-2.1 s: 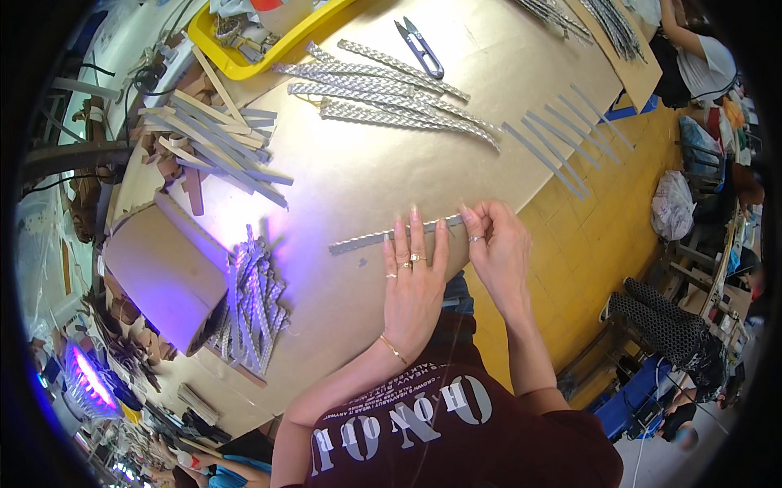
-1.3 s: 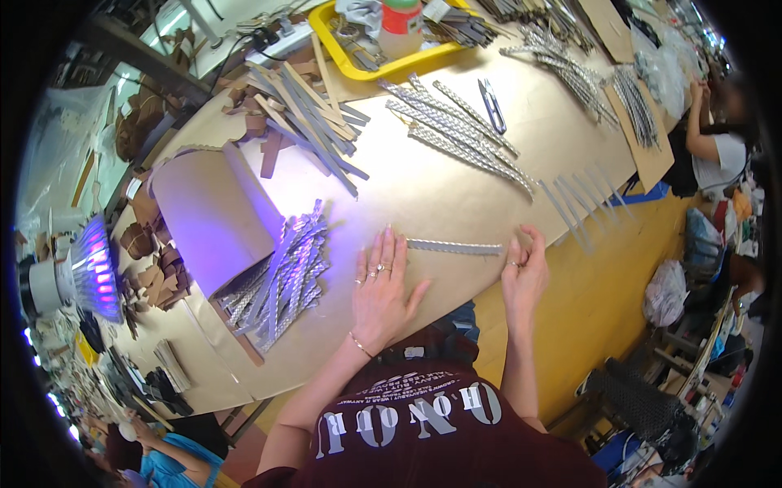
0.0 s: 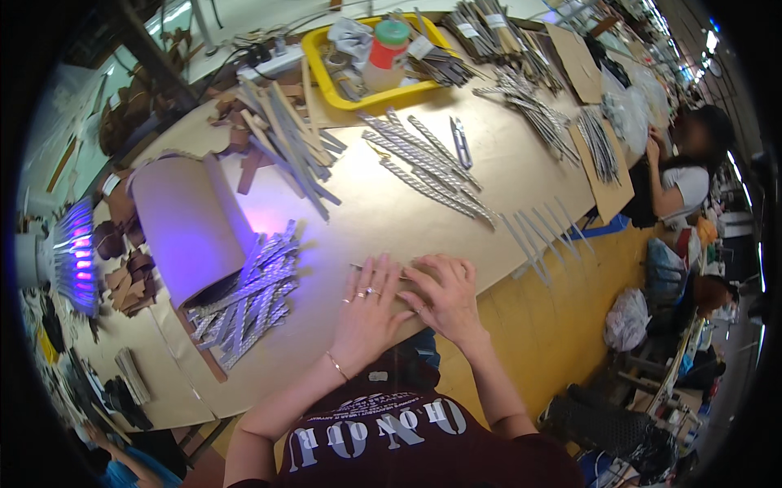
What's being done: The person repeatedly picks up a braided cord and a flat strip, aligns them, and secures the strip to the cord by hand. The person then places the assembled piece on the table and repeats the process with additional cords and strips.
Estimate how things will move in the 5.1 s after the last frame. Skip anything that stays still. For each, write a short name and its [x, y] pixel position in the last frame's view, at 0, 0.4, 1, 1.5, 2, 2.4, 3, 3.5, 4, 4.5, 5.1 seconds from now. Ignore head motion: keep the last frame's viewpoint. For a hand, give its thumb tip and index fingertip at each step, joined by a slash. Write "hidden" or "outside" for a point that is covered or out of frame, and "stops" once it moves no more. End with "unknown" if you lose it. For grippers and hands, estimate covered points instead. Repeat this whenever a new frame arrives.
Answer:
silver braided cord: [403, 276] [410, 272] [405, 282] [401, 298] [401, 298] [415, 293] [406, 289] stops
flat gray strip: [525, 250] [521, 246] [474, 281] [415, 334] [406, 330] [423, 313] [403, 294] stops
left hand: [408, 315]/[397, 268] [413, 305]/[398, 254] [392, 295]/[394, 281] [388, 340]/[385, 317] [382, 330]/[388, 310] [370, 310]/[365, 298] [354, 320]/[352, 300] [360, 325]/[358, 300] [357, 324]/[357, 301] [352, 328]/[354, 303] [387, 338]/[375, 298]
right hand: [416, 285]/[419, 270] [530, 243]/[536, 246] [490, 286]/[496, 290] [438, 335]/[446, 328] [416, 335]/[421, 325] [416, 317]/[413, 306] [377, 297]/[384, 296] [374, 296]/[381, 297] [382, 297]/[390, 294] [389, 295]/[401, 297] [407, 291]/[423, 290]

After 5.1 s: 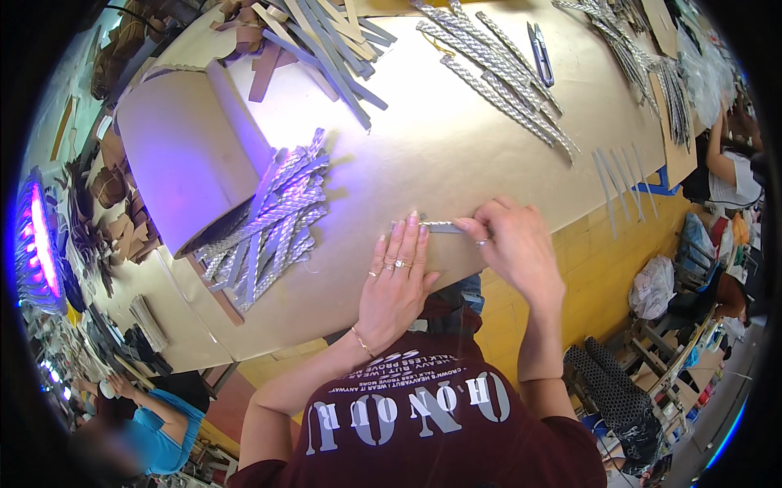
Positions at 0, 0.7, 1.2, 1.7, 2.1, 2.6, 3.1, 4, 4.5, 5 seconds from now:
silver braided cord: [459, 222] [454, 223] [457, 222] [454, 223] [453, 224] [451, 224] [451, 223] [402, 233] [258, 228] hidden
flat gray strip: [459, 229] [453, 229] [457, 227] [453, 227] [452, 229] [450, 229] [449, 228] [402, 235] [258, 231] hidden
left hand: [429, 275]/[421, 228] [441, 262]/[441, 224] [441, 260]/[441, 222] [436, 262]/[453, 224] [453, 260]/[472, 223] [454, 261]/[473, 220] [469, 254]/[484, 220] [429, 236]/[430, 218] [278, 268]/[273, 256] [459, 75]/[470, 60]
right hand: [462, 223]/[480, 225] [463, 220]/[481, 223] [491, 223]/[503, 227] [487, 220]/[503, 226] [510, 218]/[515, 229] [510, 213]/[514, 227] [515, 212]/[519, 224] [581, 190]/[583, 194] [595, 168]/[600, 176] [595, 177]/[600, 182]

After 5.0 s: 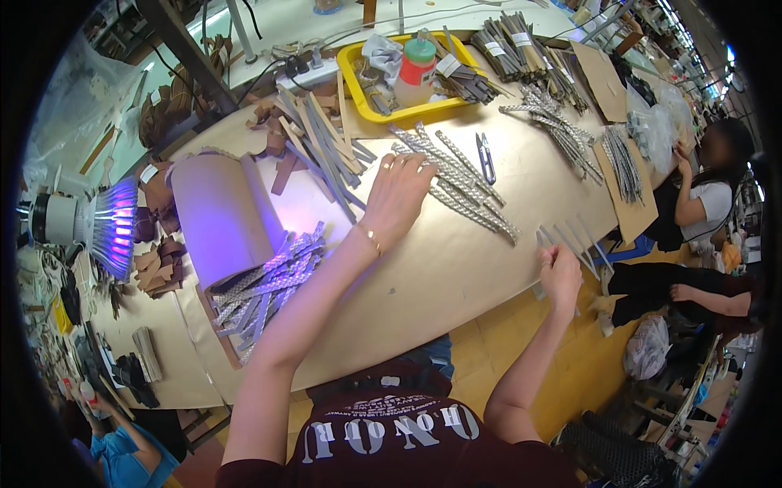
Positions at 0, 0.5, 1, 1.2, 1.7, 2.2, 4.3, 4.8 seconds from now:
silver braided cord: [459, 207] [449, 210] [421, 300] [426, 288] stops
flat gray strip: [551, 254] [554, 275] [447, 290] [427, 299] [412, 288] [414, 288] [426, 290] [426, 284]
left hand: [423, 183]/[431, 170] [436, 214]/[445, 205] [397, 346]/[396, 315] [393, 343]/[389, 311] [377, 331]/[378, 301] [376, 329]/[375, 302] [402, 321]/[406, 294] [415, 317]/[422, 287]
right hand: [546, 251]/[552, 255] [550, 274]/[548, 276] [440, 293]/[444, 297] [408, 303]/[417, 298] [398, 292]/[404, 291] [394, 293]/[400, 295] [449, 288]/[458, 292] [448, 286]/[454, 286]

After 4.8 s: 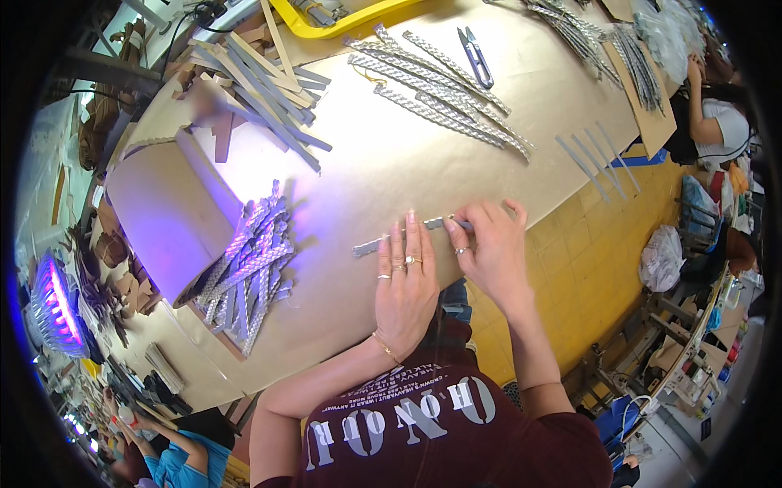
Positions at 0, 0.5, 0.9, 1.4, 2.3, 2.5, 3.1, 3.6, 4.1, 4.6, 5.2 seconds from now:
silver braided cord: [423, 223] [421, 224] [421, 223] [418, 225] [417, 226] [418, 224] [390, 251] [286, 307] [358, 275] stops
flat gray strip: [423, 228] [421, 229] [421, 228] [418, 229] [416, 231] [417, 229] [390, 253] [288, 309] [359, 277] [358, 284] [354, 282]
left hand: [418, 263]/[420, 226] [413, 263]/[419, 223] [417, 263]/[437, 222] unknown
right hand: [451, 223]/[459, 221] [457, 220]/[463, 219] [455, 221]/[464, 219] [469, 211]/[483, 217] [473, 210]/[485, 215] [481, 207]/[505, 199] [519, 160]/[525, 154] [409, 118]/[416, 111] [414, 256]/[419, 239] [409, 240]/[415, 229] [412, 241]/[421, 236]

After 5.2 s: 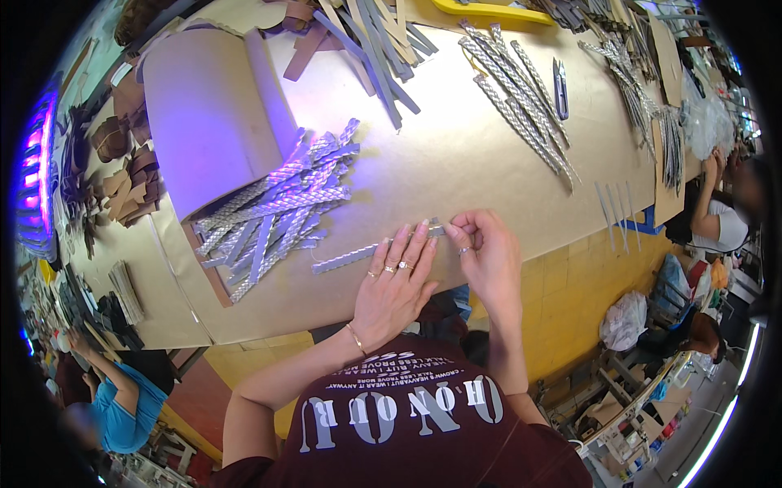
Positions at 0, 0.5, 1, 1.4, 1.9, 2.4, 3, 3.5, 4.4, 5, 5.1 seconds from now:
silver braided cord: [379, 248] [382, 246] [380, 245] [380, 247] [380, 248] [379, 248] [381, 241] [269, 234] hidden hidden hidden
flat gray strip: [379, 251] [382, 249] [380, 249] [380, 250] [380, 252] [378, 251] [381, 243] [268, 237] hidden hidden hidden
silver braided cord: [518, 127] [518, 127] [518, 127] [518, 127] [518, 127] [518, 127] [518, 127] [518, 127] [500, 152] [404, 233] [405, 215]
left hand: [430, 284]/[430, 239] [431, 284]/[430, 240] [431, 283]/[432, 238] [432, 281]/[429, 240] [429, 284]/[432, 240] [427, 282]/[429, 238] [400, 255]/[398, 223] [289, 257]/[283, 243] [438, 211]/[440, 173] [372, 100]/[394, 159] [348, 92]/[383, 145]
right hand: [452, 228]/[459, 226] [463, 229]/[471, 217] [454, 226]/[458, 224] [438, 253]/[445, 245] [449, 229]/[466, 218] [442, 233]/[458, 226] [480, 211]/[498, 193] [522, 163]/[531, 155] [522, 180]/[512, 182] [420, 276]/[426, 297] [423, 258]/[425, 286]

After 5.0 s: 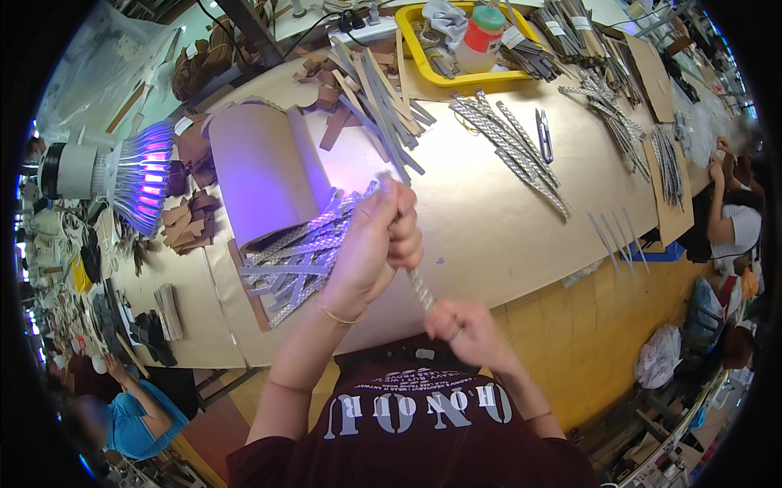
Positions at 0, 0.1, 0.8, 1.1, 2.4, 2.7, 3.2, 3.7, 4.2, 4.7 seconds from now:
silver braided cord: [409, 262] [410, 249] [464, 252] [447, 248] [452, 249] stops
flat gray strip: [605, 243] [605, 243] [605, 243] [602, 240] [469, 288] [459, 288] [442, 254] [442, 252] [447, 250] [450, 252]
left hand: [380, 165]/[397, 206] [363, 160]/[390, 196] [458, 297]/[462, 251] [447, 294]/[447, 246] [436, 289]/[444, 293] [435, 286]/[445, 293] [413, 285]/[398, 252] stops
right hand: [425, 299]/[433, 320] [427, 285]/[432, 311] [497, 268]/[506, 248] [595, 247]/[603, 247] [491, 309]/[500, 294] [460, 295]/[473, 275] [417, 246]/[425, 245] [419, 246]/[427, 246] [432, 248]/[444, 250] [447, 254]/[458, 256]

